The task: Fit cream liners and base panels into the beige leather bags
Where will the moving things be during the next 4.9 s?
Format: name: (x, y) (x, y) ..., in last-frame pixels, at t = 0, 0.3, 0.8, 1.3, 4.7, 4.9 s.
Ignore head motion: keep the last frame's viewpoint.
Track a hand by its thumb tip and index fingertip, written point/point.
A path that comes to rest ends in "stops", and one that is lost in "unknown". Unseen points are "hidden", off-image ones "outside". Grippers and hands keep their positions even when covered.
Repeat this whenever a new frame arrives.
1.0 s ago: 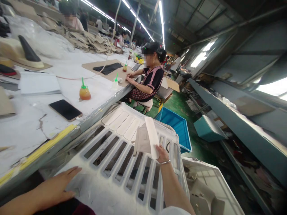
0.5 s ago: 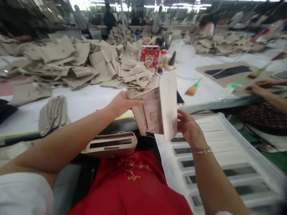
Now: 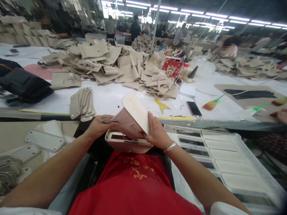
cream liner with base panel: (131, 117) (129, 128) (122, 136) (122, 136) (130, 139) (131, 137)
left hand: (119, 124)/(118, 120) (111, 126)/(112, 123) (112, 133)/(110, 126) (114, 134)/(116, 126) unknown
right hand: (143, 132)/(150, 111) (142, 140)/(143, 119) (134, 139)/(129, 129) (132, 145)/(129, 133) (154, 138)/(156, 143) (153, 137)/(156, 144)

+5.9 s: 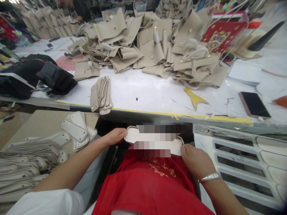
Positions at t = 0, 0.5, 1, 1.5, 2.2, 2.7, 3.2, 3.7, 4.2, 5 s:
cream liner with base panel: (153, 141) (153, 141) (151, 143) (147, 140) (146, 140) (149, 140) (148, 140) (155, 144) (158, 146) (148, 142)
beige leather bag: (153, 144) (153, 143) (150, 146) (147, 143) (146, 143) (149, 143) (148, 142) (154, 148) (156, 149) (147, 144)
right hand: (183, 148)/(184, 154) (182, 146)/(185, 154) (182, 147)/(185, 155) (182, 147)/(184, 152) (179, 145)/(183, 150) (173, 145)/(180, 153) (174, 145)/(181, 150) (177, 141)/(173, 138) (174, 138)/(174, 141) (147, 135)/(153, 131)

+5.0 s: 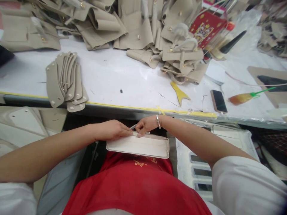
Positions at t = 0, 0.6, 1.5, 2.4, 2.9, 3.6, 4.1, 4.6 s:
cream liner with base panel: (138, 146) (139, 144) (141, 146) (139, 144) (140, 143) (139, 141) stops
left hand: (127, 136)/(134, 137) (112, 134)/(119, 136) (149, 160)/(150, 157) (149, 157)/(145, 157) (149, 157)/(146, 158) (150, 152)/(149, 150) (151, 149)/(148, 149) (139, 147)/(136, 149)
right hand: (138, 138)/(143, 132) (134, 137)/(140, 131) (167, 163)/(165, 162) (165, 163)/(166, 159) (165, 159)/(168, 162) (163, 152)/(161, 164) (156, 150)/(151, 156) (151, 148)/(146, 154)

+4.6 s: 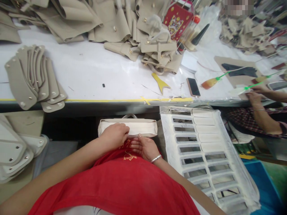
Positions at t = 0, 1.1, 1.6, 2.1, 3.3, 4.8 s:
cream liner with base panel: (129, 128) (127, 127) (126, 127) (132, 132) (137, 137) (138, 135)
beige leather bag: (129, 132) (128, 132) (126, 133) (134, 137) (136, 144) (138, 141)
yellow plastic scraper: (160, 83) (160, 83) (160, 83) hidden (175, 124) (159, 128)
left hand: (127, 134)/(125, 136) (107, 133)/(106, 135) (102, 133)/(100, 137) (123, 137)/(128, 126) (165, 149)/(160, 144) (154, 122)/(147, 128)
right hand: (139, 134)/(134, 140) (121, 131)/(116, 139) (105, 135)/(98, 141) (157, 107)/(153, 112) (184, 121)/(177, 119) (154, 120)/(156, 123)

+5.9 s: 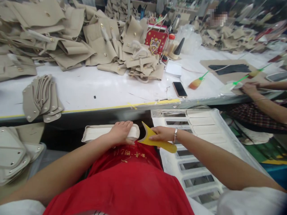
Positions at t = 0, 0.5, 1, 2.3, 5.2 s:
yellow plastic scraper: (156, 140) (144, 140) (139, 143) (139, 116) (117, 136)
left hand: (134, 142)/(133, 123) (131, 138)/(133, 122) (132, 133)/(132, 122) (130, 138)/(130, 124) unknown
right hand: (148, 139)/(149, 138) (138, 136)/(139, 138) (135, 135)/(136, 139) (134, 113)/(133, 119) (110, 134)/(115, 136)

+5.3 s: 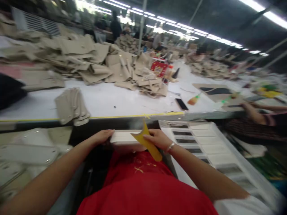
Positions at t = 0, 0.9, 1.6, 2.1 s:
cream liner with base panel: (127, 137) (133, 135) (134, 134) (134, 137)
beige leather bag: (127, 146) (134, 142) (135, 139) (134, 143)
yellow plastic scraper: (147, 142) (109, 155) (113, 151) hidden
left hand: (119, 130)/(119, 131) (98, 131)/(113, 129) (111, 128)/(115, 129) (124, 129)/(123, 129)
right hand: (141, 136)/(143, 139) (110, 147)/(110, 151) (113, 145)/(113, 149) unknown

